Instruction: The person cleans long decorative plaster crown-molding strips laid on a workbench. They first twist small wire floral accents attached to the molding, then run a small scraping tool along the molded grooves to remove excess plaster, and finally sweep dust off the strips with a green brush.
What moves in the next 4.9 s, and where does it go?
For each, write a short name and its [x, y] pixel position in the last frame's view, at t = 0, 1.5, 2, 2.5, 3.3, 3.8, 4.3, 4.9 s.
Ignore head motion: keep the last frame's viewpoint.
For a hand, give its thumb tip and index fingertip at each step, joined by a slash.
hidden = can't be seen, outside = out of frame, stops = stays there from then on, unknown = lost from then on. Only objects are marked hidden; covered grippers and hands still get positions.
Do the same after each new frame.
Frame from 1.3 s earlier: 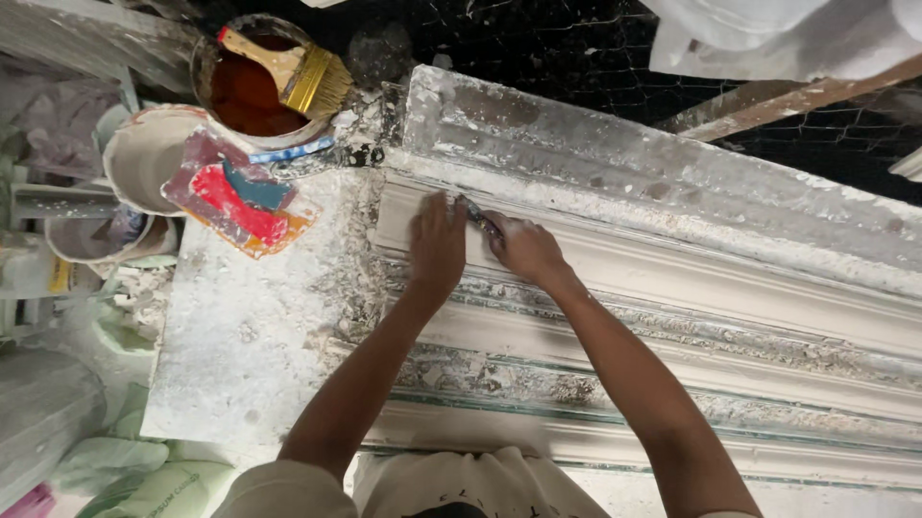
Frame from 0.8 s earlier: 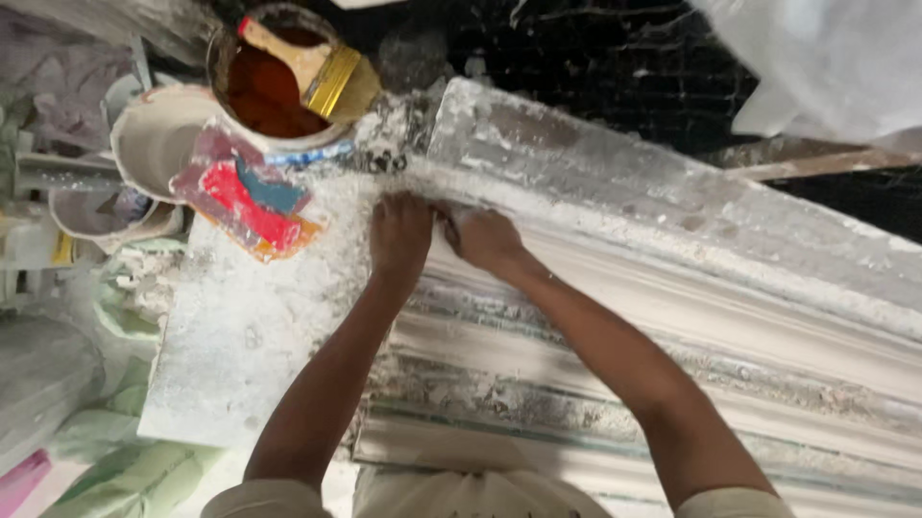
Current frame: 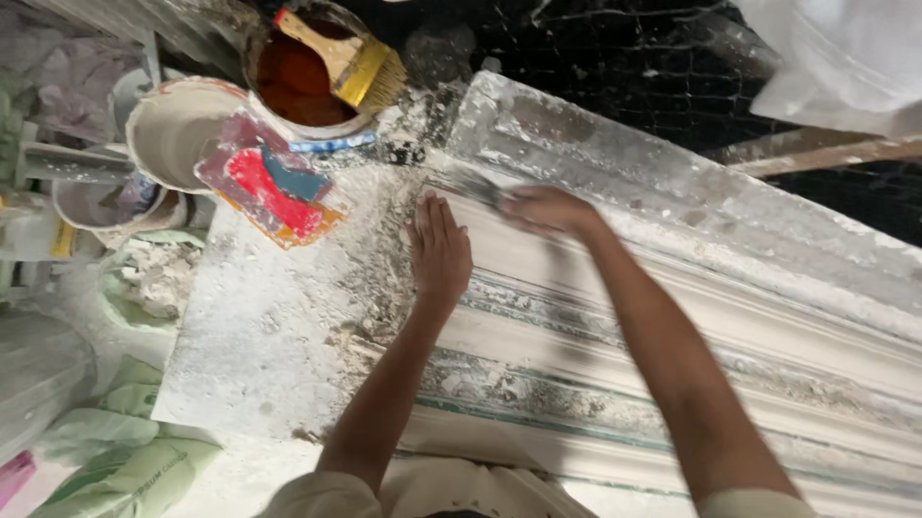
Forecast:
purple-handled putty knife: [490, 193] [534, 206] [522, 202] [484, 207] [545, 224] [603, 242] [518, 199] [479, 179]
left hand: [467, 229]/[442, 197] [521, 213]/[522, 201] [509, 208]/[507, 199] [446, 205]/[471, 206] [524, 220]/[518, 218] [585, 233]/[579, 233] [508, 199]/[496, 200] [474, 188]/[471, 177]
right hand: [496, 204]/[496, 197] [635, 334]/[657, 308] [633, 334]/[651, 306] [630, 334]/[649, 306] [629, 335]/[650, 305] [631, 333]/[652, 302] [630, 334]/[649, 304] [623, 328]/[645, 300]

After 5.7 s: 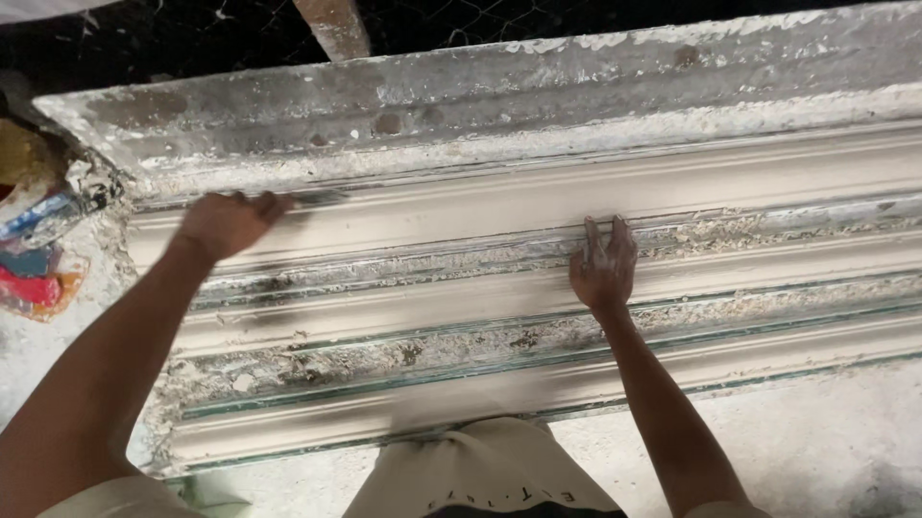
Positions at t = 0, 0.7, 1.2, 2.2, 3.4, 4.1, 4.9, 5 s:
purple-handled putty knife: [305, 200] [283, 205] [558, 171] [412, 167] [563, 150] [640, 147] [673, 158] [612, 153]
left hand: [274, 215]/[306, 190] [245, 209]/[287, 187] [552, 174]/[534, 179] [402, 177]/[406, 165] [548, 156]/[540, 156] [614, 159]/[618, 137] [662, 169]/[657, 158] [605, 164]/[602, 157]
right hand: [576, 241]/[590, 207] [591, 251]/[595, 217] [596, 248]/[595, 213] [587, 240]/[592, 207] [717, 229]/[724, 204] [720, 232]/[720, 204] [714, 238]/[719, 208] [713, 238]/[718, 209]

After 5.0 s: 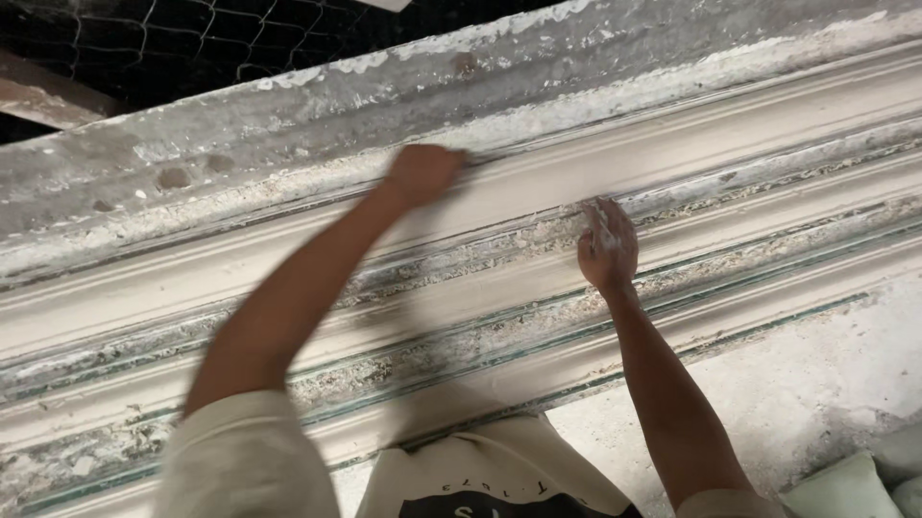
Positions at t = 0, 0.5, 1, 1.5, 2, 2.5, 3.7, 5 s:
purple-handled putty knife: [473, 158] [492, 149] [342, 182] [517, 130] [529, 135] [382, 195] [503, 147] [522, 136]
left hand: [465, 171]/[465, 163] [474, 159]/[475, 146] [329, 197]/[324, 177] [508, 137]/[500, 128] [517, 148]/[503, 142] [359, 215]/[376, 188] [501, 157]/[500, 144] [516, 143]/[509, 144]
right hand: [588, 229]/[586, 200] [589, 226]/[587, 198] [582, 230]/[582, 205] [566, 231]/[564, 206] [702, 187]/[706, 164] [695, 190]/[701, 168] [713, 187]/[711, 163] [705, 188]/[705, 163]

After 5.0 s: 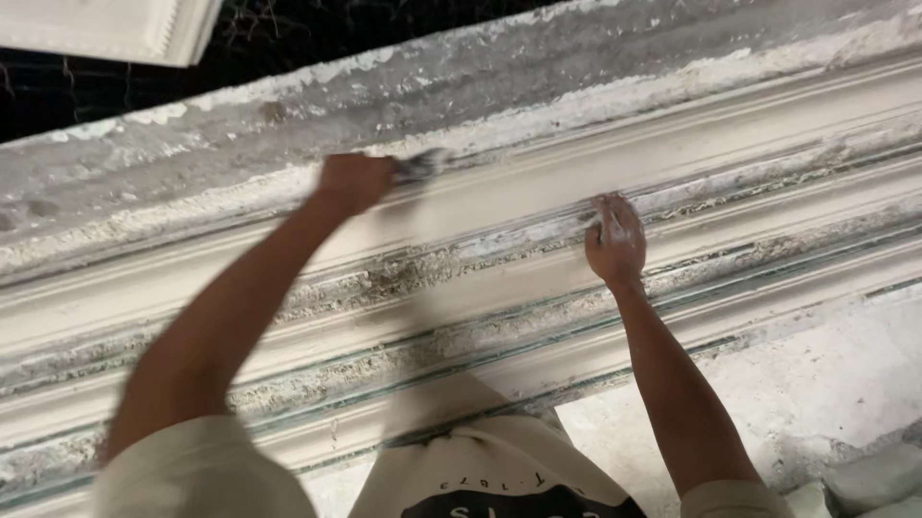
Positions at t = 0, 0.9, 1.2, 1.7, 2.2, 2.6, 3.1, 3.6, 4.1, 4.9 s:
purple-handled putty knife: [409, 168] [428, 166] [586, 135] [442, 157] [451, 160] [589, 128] [509, 167] [517, 147] [651, 110] [695, 92]
left hand: [399, 176]/[399, 176] [420, 176]/[408, 170] [573, 137]/[571, 138] [442, 162]/[422, 167] [446, 172]/[436, 163] [567, 132]/[565, 129] [491, 181]/[516, 159] [509, 158]/[497, 150] [634, 120]/[632, 115] [679, 106]/[671, 109]
right hand: [597, 221]/[596, 196] [585, 221]/[590, 199] [590, 223]/[589, 199] [564, 227]/[573, 203] [714, 185]/[719, 160] [723, 189]/[725, 166] [725, 192]/[724, 170] [725, 194]/[722, 167] [728, 189]/[724, 165] [698, 206]/[701, 172]

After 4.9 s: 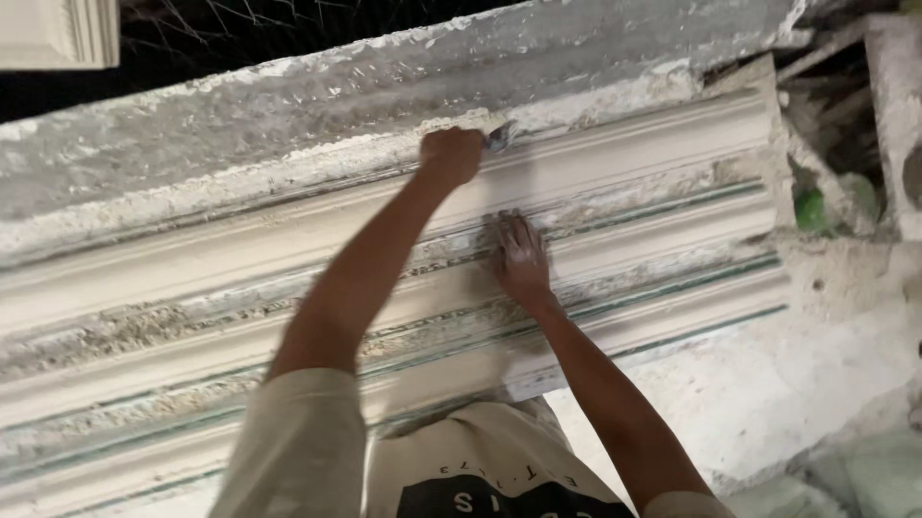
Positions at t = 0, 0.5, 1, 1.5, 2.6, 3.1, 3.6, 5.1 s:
purple-handled putty knife: [493, 138] [334, 197] [356, 188] [466, 162] [417, 169] [442, 161] [469, 149] [492, 147]
left hand: [475, 152]/[475, 154] [322, 207]/[312, 202] [330, 203]/[341, 187] [434, 178]/[431, 176] [410, 175]/[396, 187] [428, 170]/[433, 159] [455, 163]/[473, 144] [496, 153]/[497, 145]
right hand: [495, 253]/[498, 219] [613, 210]/[618, 184] [621, 211]/[626, 180] [624, 207]/[624, 178] [626, 214]/[626, 180] [622, 213]/[621, 181] [618, 211]/[623, 177] [606, 224]/[609, 190]

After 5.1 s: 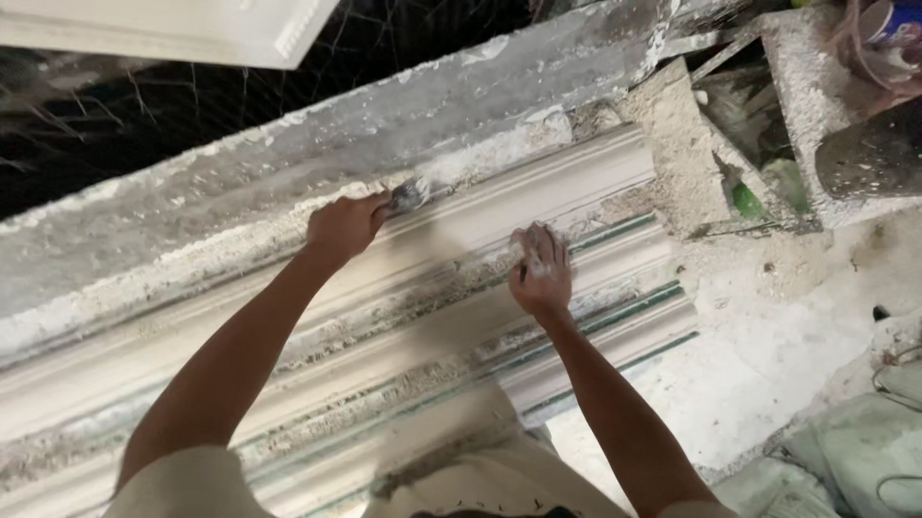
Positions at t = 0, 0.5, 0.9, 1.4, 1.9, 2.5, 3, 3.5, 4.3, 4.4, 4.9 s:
purple-handled putty knife: [399, 200] [421, 181] [450, 186] [574, 126] [394, 414] outside outside outside outside outside outside
left hand: [402, 207]/[405, 196] [397, 193]/[403, 182] [436, 201]/[436, 191] [572, 147]/[570, 142] [415, 431]/[393, 425] outside outside outside outside outside outside
right hand: [524, 262]/[520, 230] [494, 260]/[499, 230] [626, 211]/[642, 183] [615, 208]/[618, 191] [599, 192]/[596, 174] outside outside outside outside outside outside

